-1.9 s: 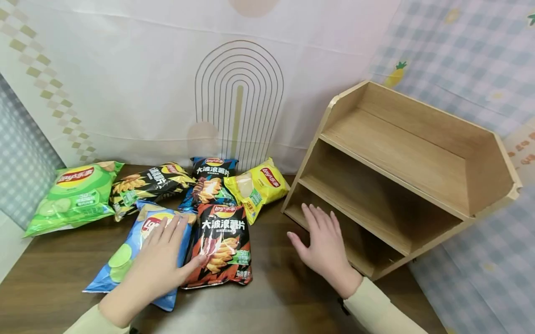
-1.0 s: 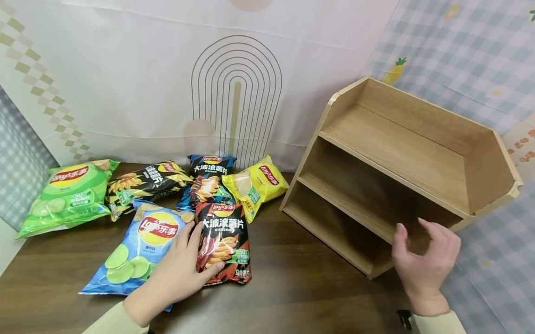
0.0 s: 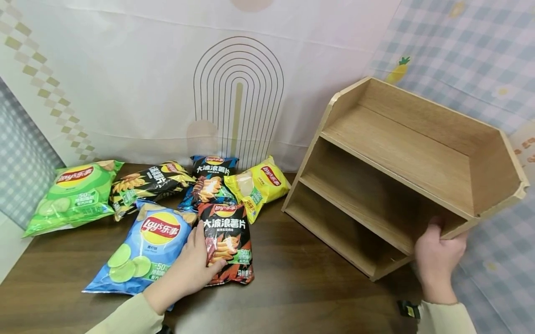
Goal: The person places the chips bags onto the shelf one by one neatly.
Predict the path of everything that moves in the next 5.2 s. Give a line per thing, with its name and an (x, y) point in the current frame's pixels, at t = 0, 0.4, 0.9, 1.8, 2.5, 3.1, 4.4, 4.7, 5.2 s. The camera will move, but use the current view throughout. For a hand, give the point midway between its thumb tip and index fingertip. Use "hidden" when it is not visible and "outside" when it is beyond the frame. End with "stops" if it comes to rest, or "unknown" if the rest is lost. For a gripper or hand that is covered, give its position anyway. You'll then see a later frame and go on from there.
red and black chips bag: (225, 242) (226, 243) (227, 245) (234, 245) (240, 247) (277, 253) (324, 246) (323, 238) (325, 236)
left hand: (215, 238) (214, 240) (218, 243) (232, 255) (235, 253) (270, 257) (311, 247) (302, 238) (304, 234)

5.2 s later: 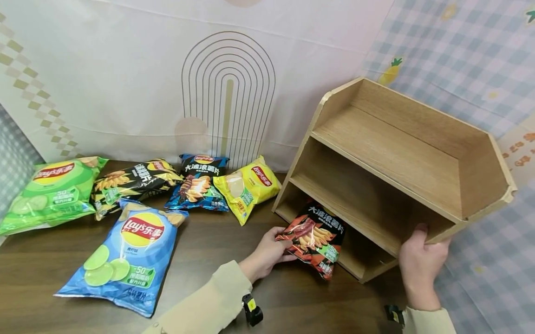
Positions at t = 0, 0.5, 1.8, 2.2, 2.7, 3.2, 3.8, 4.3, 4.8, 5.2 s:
red and black chips bag: (314, 238) (336, 250) (345, 251) stops
left hand: (293, 236) (310, 243) (320, 248) (304, 252) (268, 254) (213, 237) (165, 225) (144, 227) (137, 230) (134, 228)

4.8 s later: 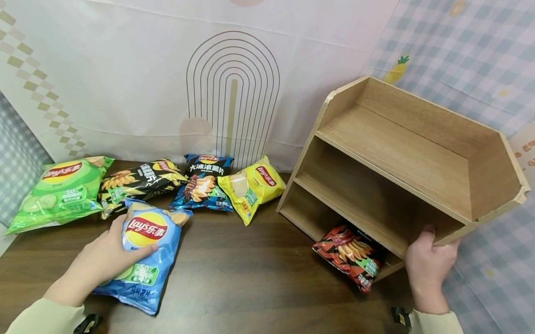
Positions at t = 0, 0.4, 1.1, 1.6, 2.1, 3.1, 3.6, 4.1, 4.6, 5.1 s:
light blue lime chips bag: (139, 252) (138, 251) (140, 249) (179, 250) (224, 257) (231, 262) stops
left hand: (142, 229) (139, 228) (141, 221) (183, 221) (232, 228) (234, 235) (214, 241) (217, 250) (218, 253) (226, 261)

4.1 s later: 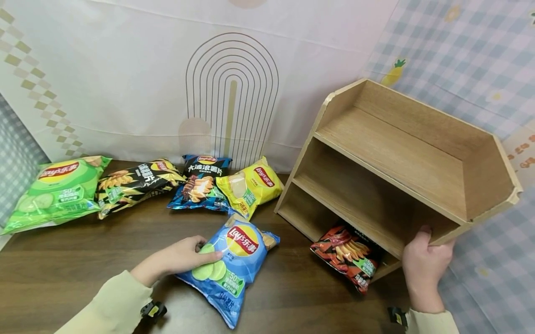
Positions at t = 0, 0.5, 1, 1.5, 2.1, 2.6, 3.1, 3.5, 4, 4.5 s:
light blue lime chips bag: (229, 263) (230, 265) (230, 267) (232, 268) (253, 258) (284, 259) (300, 248) (302, 232) (297, 229) (294, 230)
left hand: (216, 250) (217, 253) (225, 261) (226, 256) (246, 249) (275, 249) (289, 238) (289, 221) (276, 217) (285, 231)

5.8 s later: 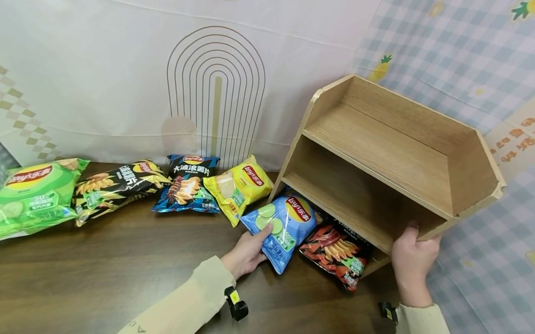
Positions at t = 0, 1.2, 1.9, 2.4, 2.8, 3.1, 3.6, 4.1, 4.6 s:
light blue lime chips bag: (283, 226) (296, 215) stops
left hand: (273, 225) (296, 219) (289, 232) (284, 236) (270, 231) (261, 227) (243, 205) (233, 183) (233, 183)

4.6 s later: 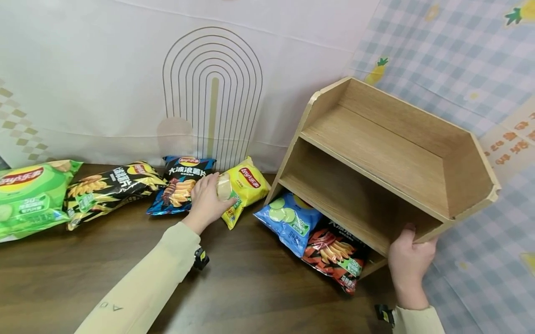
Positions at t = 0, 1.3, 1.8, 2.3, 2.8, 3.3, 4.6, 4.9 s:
yellow chips bag: (239, 189) (235, 196) (229, 221) (228, 225) (228, 225) (230, 226) (227, 230) (224, 231)
left hand: (229, 185) (228, 203) (215, 222) (210, 224) (216, 224) (222, 226) (222, 231) (218, 232)

